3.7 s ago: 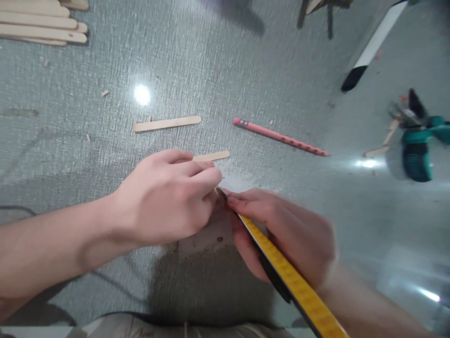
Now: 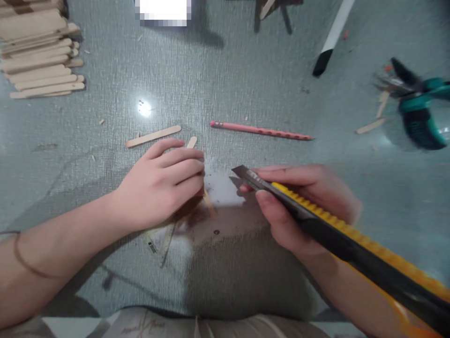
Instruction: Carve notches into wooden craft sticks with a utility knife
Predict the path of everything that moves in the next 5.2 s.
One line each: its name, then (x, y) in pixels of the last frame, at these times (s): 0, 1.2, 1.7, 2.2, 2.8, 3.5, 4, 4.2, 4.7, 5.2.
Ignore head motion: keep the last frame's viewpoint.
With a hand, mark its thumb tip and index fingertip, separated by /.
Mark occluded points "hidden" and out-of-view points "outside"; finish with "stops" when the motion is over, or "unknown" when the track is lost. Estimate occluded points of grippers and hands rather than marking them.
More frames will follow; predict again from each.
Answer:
yellow and black utility knife: (345, 246) (281, 263) (264, 270) (280, 266) (281, 261) (274, 265) (269, 268) (276, 267) (314, 260) (330, 246)
wooden craft stick: (207, 200) (202, 192) (202, 194) (202, 195) (203, 194) (203, 195) (202, 197) (202, 196) (209, 197) (205, 199)
left hand: (202, 188)/(203, 186) (194, 182)/(195, 197) (200, 183)/(195, 194) (192, 179)/(190, 194) (193, 180)/(190, 196) (190, 183)/(187, 197) (187, 185)/(185, 198) (188, 183)/(185, 198) (196, 182)/(193, 191) (196, 196)/(195, 199)
right hand: (258, 193)/(259, 180) (224, 213)/(210, 209) (216, 216)/(214, 234) (228, 219)/(211, 212) (229, 213)/(208, 205) unknown

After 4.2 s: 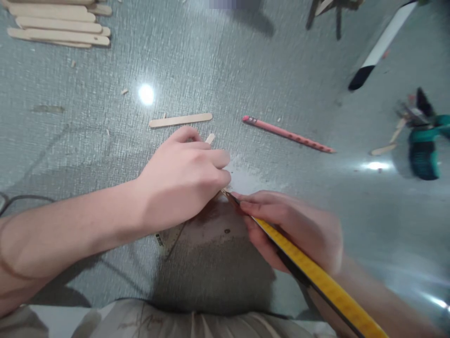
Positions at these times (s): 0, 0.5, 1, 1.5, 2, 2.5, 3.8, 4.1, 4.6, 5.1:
yellow and black utility knife: (311, 274) (352, 271) (379, 259) (355, 268) (369, 256) (365, 246) (354, 248) (337, 252) (354, 256) (346, 263)
wooden craft stick: (224, 192) (229, 193) (225, 194) (226, 193) (233, 196) (230, 198) (218, 204) (217, 203) (227, 188) (226, 190)
left hand: (210, 176)/(203, 191) (219, 175)/(210, 185) (217, 190)/(213, 194) (217, 190)/(216, 195) (219, 190)/(224, 190) (219, 183)/(220, 188) (217, 198)/(225, 190) (220, 206)/(228, 188) (224, 207)/(221, 192) (219, 183)/(216, 186)
right hand: (249, 220)/(236, 213) (263, 218)/(270, 198) (272, 211)/(279, 196) (255, 216)/(253, 207) (266, 211)/(268, 202) (268, 208)/(271, 203) (265, 211)/(266, 203) (256, 215)/(253, 215) (270, 219)/(271, 211) (260, 216)/(254, 207)

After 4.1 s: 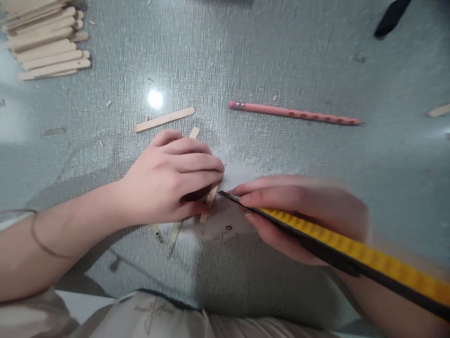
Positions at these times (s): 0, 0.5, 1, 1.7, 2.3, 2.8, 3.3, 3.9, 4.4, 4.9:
yellow and black utility knife: (341, 250) (359, 254) (349, 263) (341, 240) (321, 261) (293, 251) (275, 250) (311, 255) (297, 250) (296, 253)
wooden craft stick: (210, 199) (220, 183) (217, 185) (217, 195) (223, 177) (224, 171) (222, 171) (224, 172) stops
left hand: (214, 202)/(220, 183) (218, 203)/(215, 187) (208, 179)/(208, 182) (209, 178)/(205, 187) (209, 180)/(199, 189) (205, 178)/(193, 195) (206, 179)/(193, 198) (204, 184)/(194, 199) stops
right hand: (250, 209)/(243, 210) (266, 213)/(259, 204) (256, 210)/(239, 201) (254, 206)/(236, 195) (249, 209)/(230, 196) (245, 202)/(226, 189) (237, 201)/(217, 187) (249, 201)/(235, 190) (244, 202)/(229, 187) (242, 204)/(228, 188)

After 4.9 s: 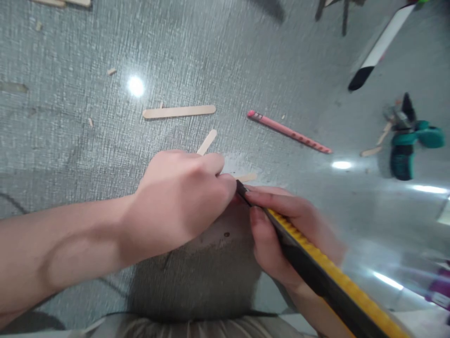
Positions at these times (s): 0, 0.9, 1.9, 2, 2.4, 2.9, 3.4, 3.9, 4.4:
yellow and black utility knife: (320, 268) (308, 270) (312, 282) (323, 277) (311, 268) (292, 269) (328, 286) (356, 279) (365, 294)
wooden craft stick: (241, 177) (241, 178) (241, 180) (241, 178) (242, 177) (243, 178) (240, 182) (227, 188) (224, 209)
left hand: (215, 188)/(199, 203) (214, 187)/(200, 203) (220, 189)/(201, 201) (218, 186)/(202, 201) (223, 188)/(201, 201) (216, 185)/(201, 201) (222, 184)/(207, 192) (221, 181)/(214, 185) (225, 189)/(210, 190)
right hand: (250, 213)/(247, 197) (252, 214)/(240, 199) (253, 222)/(252, 204) (257, 221)/(260, 202) (258, 212)/(251, 198) (250, 213)/(242, 200) (261, 222)/(251, 211) (264, 217)/(261, 205) (263, 227)/(259, 222)

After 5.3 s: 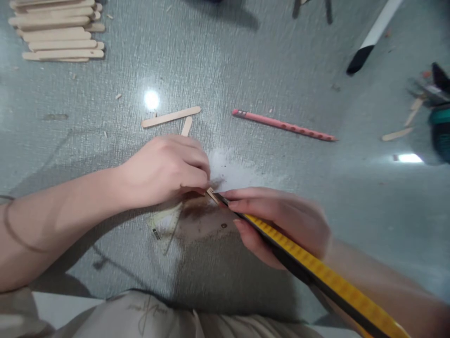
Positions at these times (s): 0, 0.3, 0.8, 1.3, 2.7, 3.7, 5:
yellow and black utility knife: (309, 270) (307, 269) (294, 269) (277, 265) (328, 250) (344, 246) (309, 229)
wooden craft stick: (213, 196) (213, 196) (212, 197) (211, 196) (215, 195) (219, 181) (210, 182)
left hand: (214, 181)/(201, 193) (207, 178)/(200, 192) (211, 185)/(206, 191) (212, 182)/(201, 189) (203, 183)/(202, 201) (210, 187)/(202, 188) (210, 194)/(229, 161)
right hand: (239, 218)/(226, 210) (239, 216)/(225, 208) (234, 218)/(223, 209) (232, 218)/(218, 211) (250, 215)/(241, 206) (261, 203)/(262, 189) (243, 193)/(231, 188)

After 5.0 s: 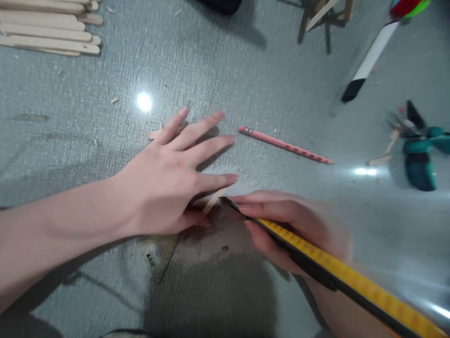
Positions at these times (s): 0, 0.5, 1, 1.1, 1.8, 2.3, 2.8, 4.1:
yellow and black utility knife: (330, 270) (336, 273) (341, 283) (339, 282) (309, 276) (289, 281) (287, 285) (298, 280)
wooden craft stick: (213, 201) (208, 208) (218, 209) (219, 209) (217, 206) stops
left hand: (212, 215)/(234, 179) (216, 218)/(217, 180) (214, 187)/(203, 195) (211, 187)/(202, 198) (211, 186)/(197, 201) (210, 185)/(200, 200) (209, 184)/(199, 200) (212, 181)/(201, 198)
right hand: (249, 216)/(239, 213) (252, 219)/(244, 215) (251, 224)/(245, 216) (250, 222)/(243, 214) (242, 219)/(231, 213) (237, 225)/(225, 219) (239, 229)/(226, 223) (238, 223)/(227, 218)

